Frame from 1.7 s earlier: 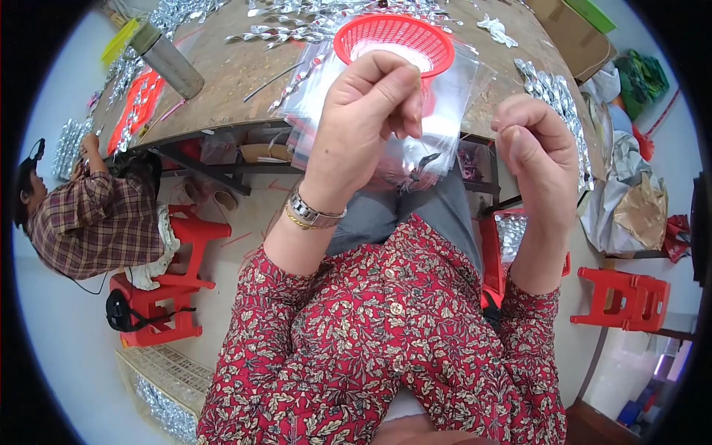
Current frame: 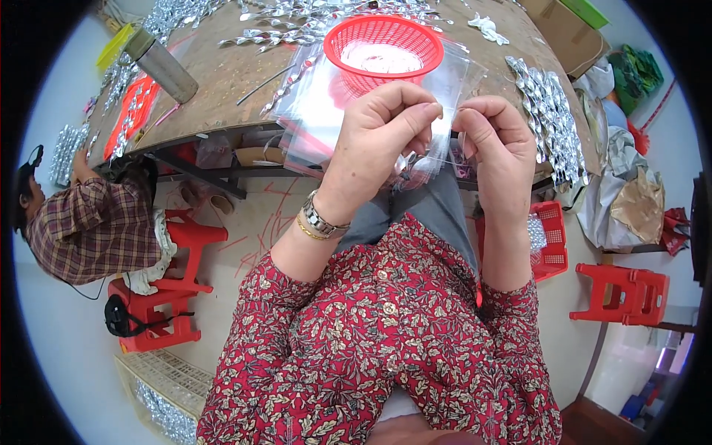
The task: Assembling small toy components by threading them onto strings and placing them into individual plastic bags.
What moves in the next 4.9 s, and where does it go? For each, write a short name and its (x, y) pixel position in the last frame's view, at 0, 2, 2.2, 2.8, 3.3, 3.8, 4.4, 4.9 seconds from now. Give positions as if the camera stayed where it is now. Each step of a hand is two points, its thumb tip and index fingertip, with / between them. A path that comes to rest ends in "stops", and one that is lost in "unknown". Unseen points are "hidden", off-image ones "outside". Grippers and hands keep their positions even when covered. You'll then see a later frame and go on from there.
thin white string: (449, 111) (444, 157) (447, 147) (457, 132) (485, 88) (476, 96) (465, 112) (459, 109)
silver twisted ornament: (407, 166) (409, 174) (408, 176) (412, 185) (423, 163) (405, 170) (409, 178) hidden
left hand: (433, 110)/(437, 113) (436, 118)/(443, 120) (436, 122)/(443, 124) (451, 129)/(455, 127) (465, 96)/(473, 96) (440, 102)/(443, 107) (442, 108)/(448, 112) (449, 115)/(457, 121)
right hand: (465, 113)/(460, 109) (448, 134)/(441, 132) (463, 132)/(452, 112) (476, 121)/(469, 116) (510, 81)/(502, 77) (517, 89)/(509, 93) (478, 131)/(472, 139) (477, 152)/(481, 151)

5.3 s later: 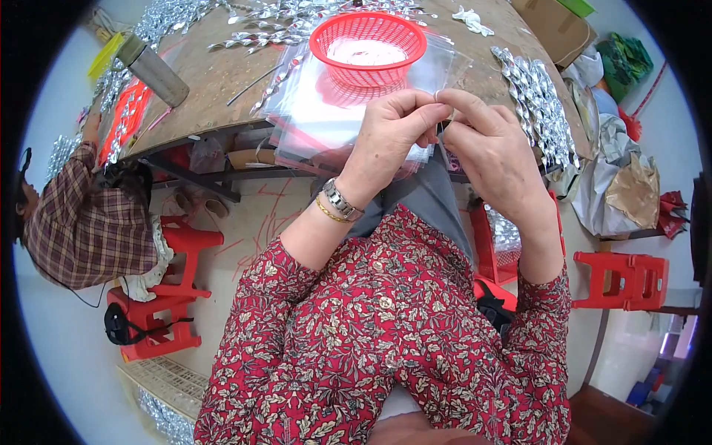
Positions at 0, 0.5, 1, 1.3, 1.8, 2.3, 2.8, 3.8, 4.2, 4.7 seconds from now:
thin white string: (443, 118) (446, 119) (459, 111) (457, 117) (452, 117) (445, 111) (443, 112) (448, 116) (450, 123) (446, 114)
left hand: (443, 107)/(446, 115) (432, 103)/(443, 113) (445, 117)/(454, 126) (451, 124)/(460, 133) (441, 118)/(450, 124) (439, 120)/(451, 121) (438, 118)/(448, 124) (441, 123)/(449, 127) (438, 119)/(450, 125) (439, 121)/(448, 121)
right hand: (459, 142)/(462, 141) (472, 127)/(472, 124) (474, 105)/(471, 107) (465, 105)/(460, 102) (478, 99)/(474, 90) (462, 121)/(461, 114) (461, 122)/(461, 115) (464, 123)/(466, 117) (465, 118)/(459, 117) (472, 117)/(455, 106)

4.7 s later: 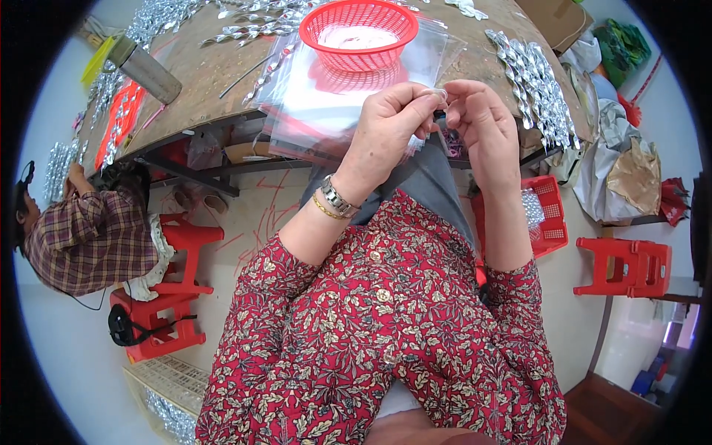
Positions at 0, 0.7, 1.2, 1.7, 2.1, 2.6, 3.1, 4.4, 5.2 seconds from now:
thin white string: (441, 93) (446, 97) (469, 100) (479, 99) (480, 94) (474, 82) (470, 79) (442, 93) (445, 95)
silver twisted ornament: hidden hidden hidden hidden hidden hidden (387, 172) (393, 158) (387, 164)
left hand: (433, 100)/(443, 100) (435, 102)/(445, 107) (430, 103)/(437, 110) (463, 112)/(471, 116) (444, 104)/(449, 111) (461, 79)/(473, 86) (441, 99)/(448, 105) (431, 91)/(438, 97) (428, 96)/(437, 106)
right hand: (467, 95)/(449, 85) (464, 90)/(456, 91) (534, 81)/(526, 85) (511, 67)/(506, 75) (537, 59)/(529, 64) (492, 48)/(489, 57) (508, 41)/(504, 46) (465, 75)/(460, 71) (460, 90)/(458, 91)

